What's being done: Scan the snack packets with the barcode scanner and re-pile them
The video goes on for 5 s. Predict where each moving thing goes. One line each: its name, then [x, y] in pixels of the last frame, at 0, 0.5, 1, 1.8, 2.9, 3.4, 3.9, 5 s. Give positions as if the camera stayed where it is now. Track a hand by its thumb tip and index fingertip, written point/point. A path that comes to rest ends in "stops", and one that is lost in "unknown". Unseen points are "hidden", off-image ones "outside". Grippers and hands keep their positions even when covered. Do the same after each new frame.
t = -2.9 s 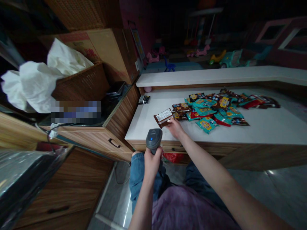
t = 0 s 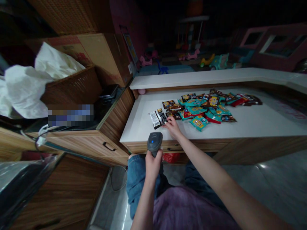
gray barcode scanner: hidden [155, 142] [173, 142] [206, 142] [178, 136] [180, 136] [189, 138] [181, 135]
black snack packet: [158, 118] [161, 115] [176, 103] [176, 103] [164, 116] [164, 116] [144, 112] [142, 112]
brown snack packet: [173, 115] [173, 115] [173, 115] [173, 115] [173, 115] [173, 115] [173, 115] [163, 115]
right hand: [164, 122]/[168, 120] [168, 118]/[172, 117] [179, 122]/[181, 118] [198, 151]/[199, 155] [176, 144]/[178, 144] [178, 145]/[180, 146] [185, 146]/[187, 148] [177, 144]/[179, 144]

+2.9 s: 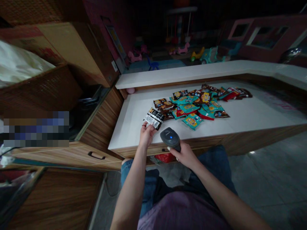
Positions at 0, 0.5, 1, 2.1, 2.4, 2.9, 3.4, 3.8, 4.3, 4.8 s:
gray barcode scanner: [171, 139] [173, 139] [182, 140] [174, 138] [167, 139] [170, 140] [177, 139] [179, 140] [178, 138] [182, 135]
black snack packet: [154, 118] [154, 119] [133, 115] [127, 116] stops
brown snack packet: [165, 116] [165, 116] [165, 116] [155, 117] [154, 118] [150, 118] [136, 117] [142, 114] stops
brown snack packet: hidden hidden hidden [166, 116] [166, 116] [166, 116] [166, 116] [166, 115] [162, 120] [161, 121]
left hand: [153, 124]/[149, 122] [153, 123]/[149, 122] [134, 116]/[129, 115] [147, 122]/[149, 122] [148, 123]/[150, 123] [143, 123]/[145, 124] [130, 122]/[126, 119] [164, 122]/[165, 113] [154, 120]/[155, 121] [152, 120]/[153, 125]
right hand: [170, 149]/[172, 148] [171, 149]/[173, 149] [179, 149]/[181, 151] [171, 148]/[173, 148] [165, 148]/[166, 148] [168, 150]/[171, 151] [174, 150]/[176, 152] [176, 150]/[179, 152] [175, 148]/[178, 150] [177, 143]/[181, 147]

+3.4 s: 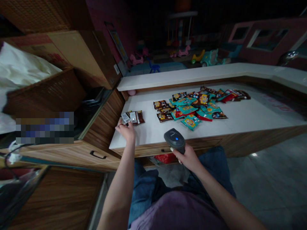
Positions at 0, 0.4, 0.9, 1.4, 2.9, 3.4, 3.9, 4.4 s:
gray barcode scanner: [175, 139] [178, 140] [177, 138] [180, 135] [183, 138] [178, 137] stops
brown snack packet: [165, 117] [165, 116] [161, 121] [161, 122] [129, 110] stops
brown snack packet: [166, 110] [166, 110] [166, 110] [166, 110] [164, 111] [156, 118] [157, 119] [146, 113]
left hand: [131, 122]/[127, 119] [164, 123]/[164, 114] [154, 120]/[155, 121] [152, 121]/[153, 125] [164, 116]/[165, 112] [152, 120]/[152, 119] [154, 122]/[152, 121] [144, 120]/[142, 117]
right hand: [172, 150]/[175, 151] [174, 149]/[177, 152] [173, 148]/[176, 150] [175, 143]/[180, 147] [178, 147]/[181, 150] [175, 146]/[178, 149] [174, 146]/[177, 148] [176, 146]/[180, 149]

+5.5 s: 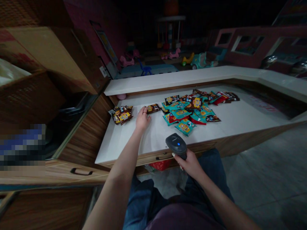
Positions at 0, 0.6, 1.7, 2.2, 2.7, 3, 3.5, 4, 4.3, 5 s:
gray barcode scanner: [177, 145] [176, 146] [176, 144] [181, 147] [189, 147] [193, 145] [183, 144] [175, 140] [176, 141] [183, 146]
brown snack packet: [153, 109] [149, 116] [155, 132] [128, 130] [126, 136] stops
teal snack packet: [177, 106] [177, 106] [177, 106] [177, 106] [177, 106] [180, 104] [157, 122] [155, 128] [156, 128] [127, 124]
left hand: [149, 117]/[147, 107] [147, 117]/[147, 115] [155, 132]/[151, 125] [129, 135]/[129, 126] [167, 119]/[167, 110] [178, 107]/[179, 102] [152, 124]/[151, 124] [151, 130]/[150, 130] [152, 130]/[151, 130] [138, 131]/[134, 123]
right hand: [174, 155]/[177, 157] [174, 156]/[177, 159] [172, 155]/[176, 157] [176, 157]/[180, 159] [184, 157]/[189, 160] [189, 155]/[193, 158] [179, 154]/[183, 156] [173, 152]/[175, 153] [173, 153]/[177, 155] [178, 156]/[183, 158]

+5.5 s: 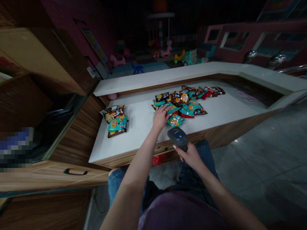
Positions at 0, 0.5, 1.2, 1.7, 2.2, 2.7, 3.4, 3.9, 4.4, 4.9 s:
gray barcode scanner: [178, 137] [170, 139] [164, 142] [165, 141] [167, 141] [167, 142] [175, 139] [172, 139] [163, 145] [164, 145]
teal snack packet: [170, 109] [145, 119] [144, 125] [144, 126] [143, 126] [116, 123] [112, 120] stops
red snack packet: hidden [166, 112] [166, 112] [166, 112] [166, 112] [166, 112] [170, 110] [148, 119] [143, 126] [142, 125]
left hand: [171, 115]/[171, 107] [139, 121]/[140, 121] [137, 126]/[139, 128] [137, 127]/[139, 128] [136, 127]/[139, 127] [122, 129]/[118, 122] [170, 118]/[170, 109] [145, 120]/[145, 119] [141, 127]/[140, 125] [140, 126]/[139, 125]
right hand: [174, 147]/[179, 149] [166, 149]/[170, 151] [161, 152]/[166, 154] [162, 152]/[166, 154] [163, 151]/[168, 154] [164, 151]/[169, 154] [171, 148]/[175, 149] [168, 149]/[173, 151] [160, 155]/[164, 157] [161, 155]/[166, 157]

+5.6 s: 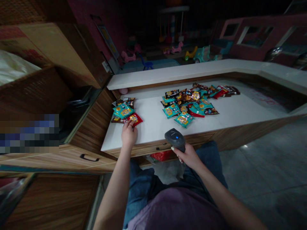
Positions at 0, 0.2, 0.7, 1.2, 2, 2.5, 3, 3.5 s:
gray barcode scanner: [175, 139] [177, 138] [187, 137] [181, 136] [177, 133] [179, 135] [180, 135] [185, 135]
teal snack packet: [184, 119] [184, 119] [185, 118] [164, 120] [157, 121] [135, 118] [133, 118] [133, 118]
left hand: [135, 128]/[135, 122] [138, 125]/[139, 121] [186, 126]/[185, 116] [155, 117]/[156, 119] [148, 119]/[149, 121] [136, 122]/[133, 120] [156, 120]/[156, 114] [169, 115]/[170, 110]
right hand: [172, 148]/[176, 151] [173, 148]/[178, 150] [183, 146]/[187, 149] [177, 145]/[180, 147] [172, 141]/[177, 144] [174, 144]/[179, 147] [176, 144]/[180, 146] [180, 144]/[184, 146]

